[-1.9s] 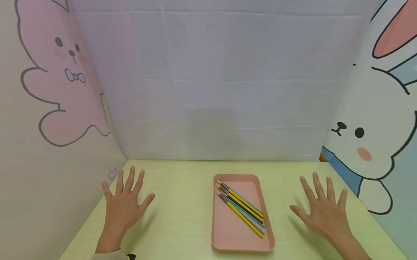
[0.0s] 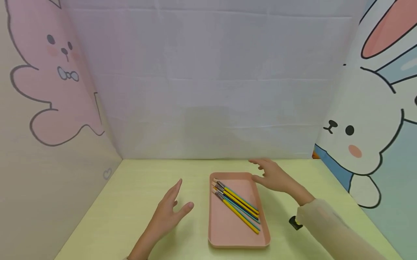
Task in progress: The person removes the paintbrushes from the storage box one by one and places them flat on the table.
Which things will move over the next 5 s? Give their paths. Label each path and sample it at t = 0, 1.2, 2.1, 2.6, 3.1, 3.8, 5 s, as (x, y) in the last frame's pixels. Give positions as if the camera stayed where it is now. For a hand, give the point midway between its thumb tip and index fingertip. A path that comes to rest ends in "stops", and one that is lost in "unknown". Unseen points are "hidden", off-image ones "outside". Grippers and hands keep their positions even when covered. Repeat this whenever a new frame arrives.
left hand: (186, 190) (214, 207) (219, 212) stops
right hand: (249, 169) (233, 178) (231, 185) (232, 189) (232, 191) (231, 192) (233, 188)

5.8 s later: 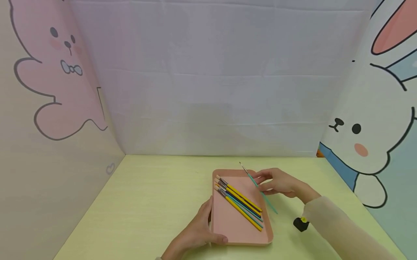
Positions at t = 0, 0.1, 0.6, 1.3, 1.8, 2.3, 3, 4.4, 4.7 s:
thin teal paintbrush: (259, 188) (262, 188) (272, 192) (277, 201) (278, 203) (277, 203) stops
right hand: (253, 182) (257, 183) (268, 187) (275, 194) (275, 196) (275, 197) (275, 196) (235, 177) (232, 181)

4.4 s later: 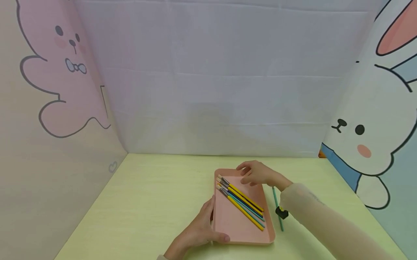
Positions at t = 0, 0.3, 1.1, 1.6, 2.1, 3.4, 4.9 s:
yellow paintbrush: (241, 194) (241, 194) (241, 194) (241, 193) (241, 193) (251, 189) (285, 197)
right hand: (238, 176) (235, 180) (233, 188) (234, 189) (234, 190) (242, 180) (280, 187)

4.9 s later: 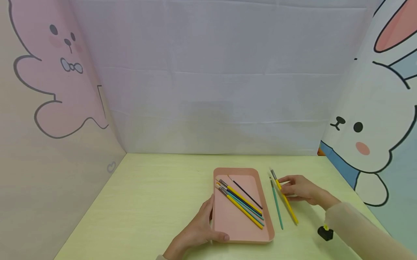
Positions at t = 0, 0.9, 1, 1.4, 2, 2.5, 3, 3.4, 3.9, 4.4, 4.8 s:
yellow paintbrush: (283, 196) (285, 203) (284, 203) stops
right hand: (279, 186) (281, 194) (281, 194) (281, 195) (280, 193) (274, 181) (250, 174) (240, 176) (237, 182) (237, 189) (238, 189)

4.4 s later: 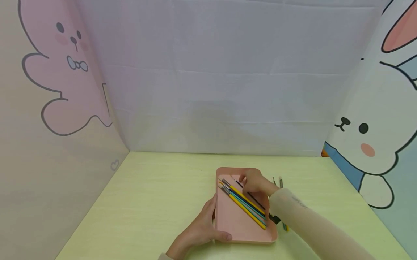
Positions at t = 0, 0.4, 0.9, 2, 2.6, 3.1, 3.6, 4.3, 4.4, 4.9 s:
thin black paintbrush: (248, 193) (247, 194) (246, 195) (253, 187) (267, 186) (284, 190) (292, 197) (291, 202) stops
right hand: (240, 189) (241, 189) (241, 190) (247, 180) (262, 178) (279, 181) (289, 188) (287, 195) stops

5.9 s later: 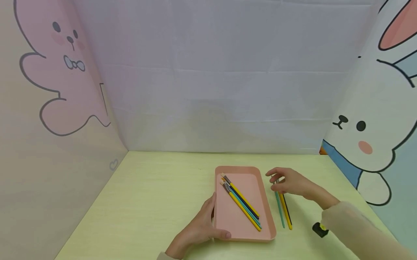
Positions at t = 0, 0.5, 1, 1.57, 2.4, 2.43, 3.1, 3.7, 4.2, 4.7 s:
yellow paintbrush: (240, 195) (240, 195) (240, 195) (240, 195) (240, 195) (240, 195) (241, 196) (241, 195) (241, 192) (251, 187)
right hand: (267, 183) (243, 181) (236, 182) (235, 184) (235, 187) (235, 187) (234, 189) (234, 189) (234, 186) (243, 176)

